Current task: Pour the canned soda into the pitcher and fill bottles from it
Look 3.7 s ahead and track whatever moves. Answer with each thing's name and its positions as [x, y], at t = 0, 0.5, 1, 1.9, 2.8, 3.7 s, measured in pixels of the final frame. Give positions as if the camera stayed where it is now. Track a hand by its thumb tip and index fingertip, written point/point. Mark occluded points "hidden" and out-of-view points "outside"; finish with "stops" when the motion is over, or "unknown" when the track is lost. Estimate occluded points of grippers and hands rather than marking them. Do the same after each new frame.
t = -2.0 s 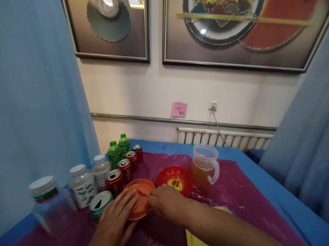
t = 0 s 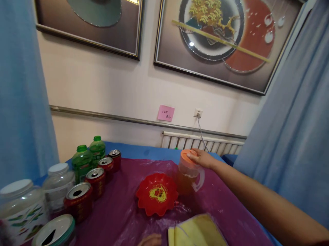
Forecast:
orange pitcher lid: [189, 156] [194, 154] [198, 153] [208, 148] [210, 149] [215, 154]
clear plastic pitcher: [188, 174] [188, 174] [190, 166] [198, 164] [200, 167] [205, 172]
right hand: [188, 154]/[192, 151] [233, 184]/[233, 185] [225, 180]/[228, 183] [228, 180]/[228, 183] [240, 176]/[240, 185] [283, 236]/outside

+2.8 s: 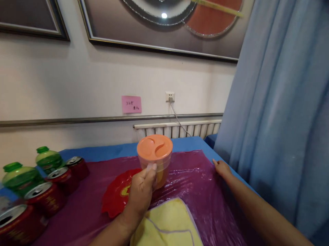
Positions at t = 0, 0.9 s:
orange pitcher lid: [155, 148] [160, 153]
left hand: [154, 165]/[150, 184] [159, 171]/[153, 190]
right hand: [213, 160]/[215, 168] [245, 213]/[247, 223]

